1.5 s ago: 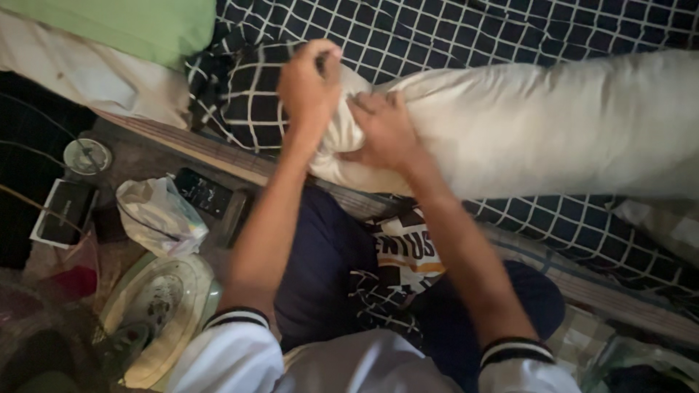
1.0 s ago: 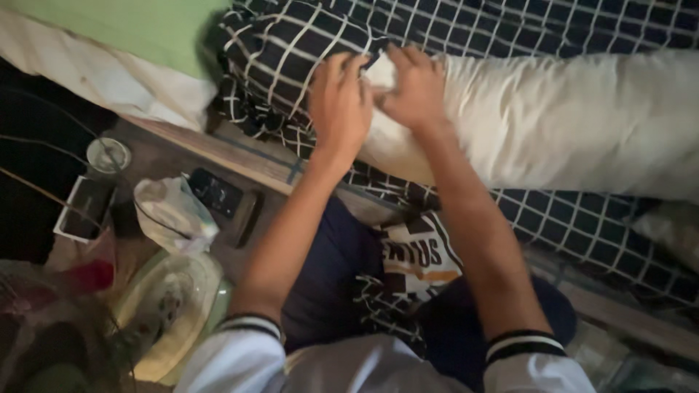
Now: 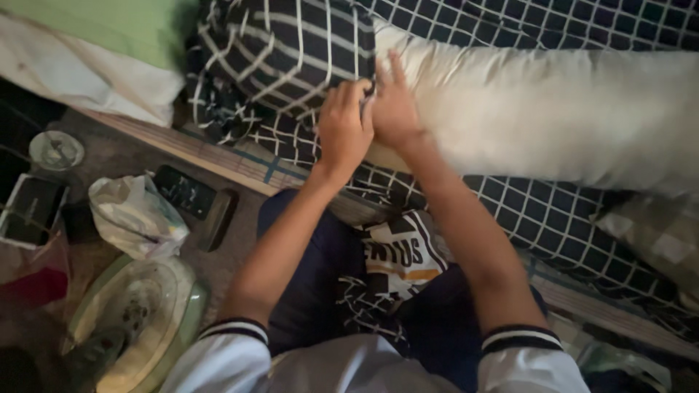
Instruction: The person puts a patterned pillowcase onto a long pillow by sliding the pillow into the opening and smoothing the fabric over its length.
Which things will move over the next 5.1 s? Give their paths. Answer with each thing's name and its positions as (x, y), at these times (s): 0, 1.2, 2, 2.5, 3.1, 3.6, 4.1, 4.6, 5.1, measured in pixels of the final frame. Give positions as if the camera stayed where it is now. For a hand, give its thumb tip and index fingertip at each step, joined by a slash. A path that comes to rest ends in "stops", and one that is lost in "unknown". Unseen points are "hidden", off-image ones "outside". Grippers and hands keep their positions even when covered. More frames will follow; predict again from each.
long white bolster pillow: (513, 112) (523, 105) (518, 96) (529, 110) (530, 105) (569, 31) (500, 105) (521, 97) (522, 105)
black grid-patterned pillowcase: (284, 60) (292, 54) (296, 57) (289, 73) (282, 86) (279, 95) (286, 75) (282, 80) (248, 100)
left hand: (369, 106)/(371, 92) (386, 96)/(380, 94) (380, 103)/(375, 84) (378, 45)/(361, 16) (381, 72)/(350, 59) (343, 71)/(336, 73) (359, 120)/(353, 115) (359, 107)/(344, 92) (318, 115)/(299, 107)
right hand: (363, 113)/(359, 89) (388, 90)/(397, 66) (373, 108)/(389, 71) (368, 151)/(383, 116) (515, 74)/(545, 58) (606, 15)/(597, 31) (531, 143)/(531, 150) (393, 86)/(413, 49) (373, 157)/(387, 90)

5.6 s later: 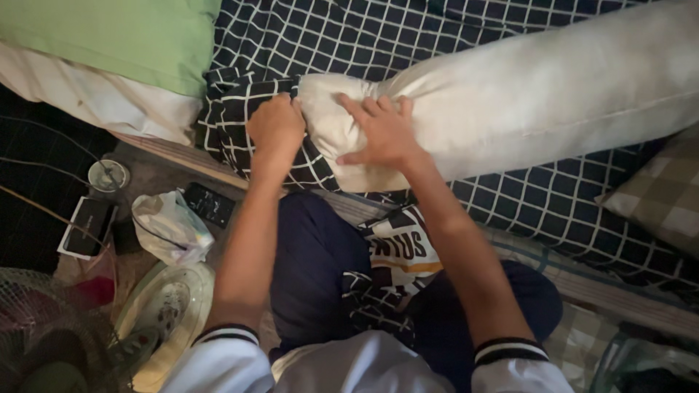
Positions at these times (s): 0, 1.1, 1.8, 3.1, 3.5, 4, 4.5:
long white bolster pillow: (502, 107) (498, 102) (506, 102) (479, 98) (481, 94) (472, 94) (471, 90)
black grid-patterned pillowcase: (242, 126) (299, 99) (298, 101) (285, 112) (280, 107) (263, 103) (267, 101)
left hand: (296, 96)/(289, 106) (288, 71)/(285, 68) (190, 68)/(193, 74) (228, 122)/(216, 123) (241, 113)/(239, 123) (331, 106)/(330, 118) (302, 144)/(277, 128)
right hand: (340, 165)/(340, 96) (357, 124)/(364, 80) (385, 80)/(386, 87) (372, 70)/(381, 74) (351, 90)/(365, 61) (327, 103)/(314, 60) (324, 95)/(327, 45)

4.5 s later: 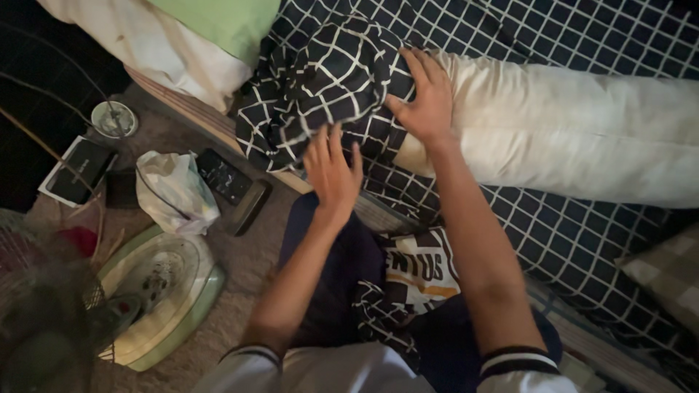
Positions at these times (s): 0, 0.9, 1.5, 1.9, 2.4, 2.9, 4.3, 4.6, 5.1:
long white bolster pillow: (541, 129) (548, 125) (552, 144) (561, 140) (558, 146) (562, 148) (552, 148) (559, 146) (556, 144)
black grid-patterned pillowcase: (330, 93) (326, 89) (344, 109) (351, 118) (360, 121) (357, 125) (350, 136) (358, 129) (350, 119)
left hand: (353, 143)/(333, 122) (347, 145)/(350, 141) (330, 93)/(317, 82) (327, 100)/(319, 102) (354, 68)/(350, 70) (338, 94)/(330, 97) (342, 109)/(341, 104) (345, 112)/(342, 91) (329, 96)/(321, 67)
right hand: (387, 99)/(405, 50) (381, 90)/(411, 44) (378, 151)/(397, 118) (405, 98)/(422, 87) (419, 104)/(423, 107) (416, 105)/(421, 112) (397, 109)/(408, 117) (415, 70)/(418, 78) (391, 121)/(409, 122)

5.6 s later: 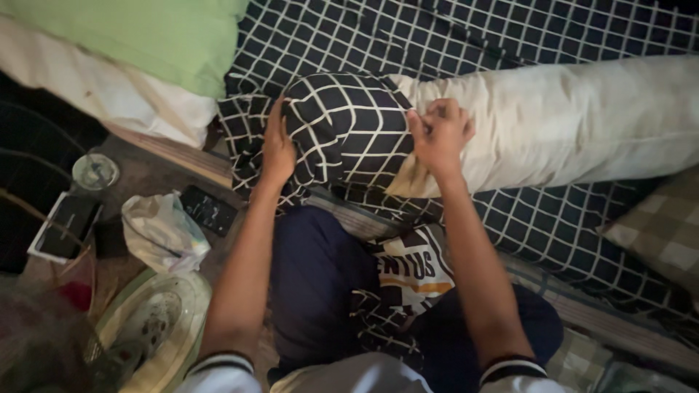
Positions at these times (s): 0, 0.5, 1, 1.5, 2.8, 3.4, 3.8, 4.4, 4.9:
black grid-patterned pillowcase: (328, 131) (336, 121) (336, 127) (340, 123) (344, 121) (330, 121) (342, 124) (342, 155) (338, 157)
left hand: (283, 114)/(282, 88) (308, 103)/(291, 78) (302, 97)/(289, 75) (302, 87)/(291, 68) (302, 114)/(295, 102) (302, 106)/(297, 100) (301, 120)/(297, 113) (347, 107)/(335, 102) (324, 114)/(321, 105)
right hand: (409, 116)/(420, 127) (376, 166)/(390, 167) (394, 170)/(410, 174) (408, 178)/(419, 179) (427, 145)/(440, 145) (392, 89)/(401, 93) (428, 109)/(435, 114) (406, 153)/(416, 151) (367, 85)/(374, 85)

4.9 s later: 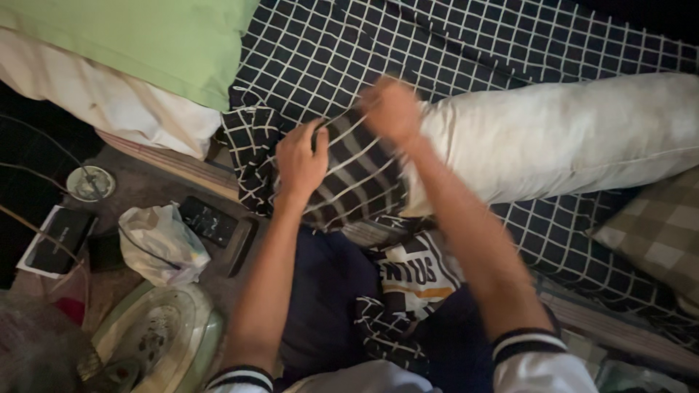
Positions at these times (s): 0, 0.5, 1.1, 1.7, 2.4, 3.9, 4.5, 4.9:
long white bolster pillow: (513, 144) (514, 151) (536, 108) (514, 123) (503, 127) (502, 108) (491, 103) (498, 99)
black grid-patterned pillowcase: (339, 169) (336, 160) (335, 92) (307, 94) (301, 109) (310, 82) (306, 88) (308, 89)
left hand: (325, 127)/(322, 118) (320, 143)/(284, 128) (331, 117)/(275, 63) (381, 131)/(359, 108) (367, 137)/(364, 132) (321, 93)/(314, 89) (285, 115)/(276, 99) (286, 121)/(280, 123)
right hand: (367, 99)/(374, 98) (400, 96)/(412, 111) (472, 47)/(473, 77) (402, 157)/(411, 169) (368, 156)/(368, 132) (341, 105)/(357, 68) (336, 93)/(354, 63) (353, 87)/(369, 61)

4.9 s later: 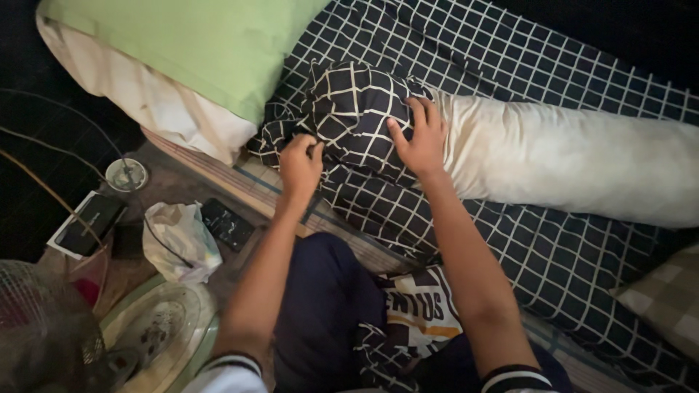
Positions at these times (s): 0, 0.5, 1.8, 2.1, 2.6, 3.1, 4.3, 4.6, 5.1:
long white bolster pillow: (530, 153) (530, 156) (543, 171) (545, 168) (546, 177) (554, 177) (528, 183) (537, 184) (540, 180)
black grid-patterned pillowcase: (347, 118) (341, 124) (347, 134) (357, 136) (355, 151) (361, 132) (344, 180) (359, 174) (363, 169)
left hand: (322, 144)/(316, 145) (372, 171)/(365, 168) (405, 153)/(403, 154) (427, 163)/(424, 158) (314, 184)/(294, 161) (262, 123)/(258, 105) (425, 197)/(420, 197) (427, 189)/(424, 190) (344, 153)/(325, 131)
right hand: (391, 122)/(409, 100) (404, 112)/(418, 96) (407, 156)/(424, 146) (413, 156)/(420, 152) (422, 156)/(432, 164) (468, 133)/(469, 150) (424, 182)/(432, 173) (425, 179)/(437, 178) (434, 164)/(440, 169)

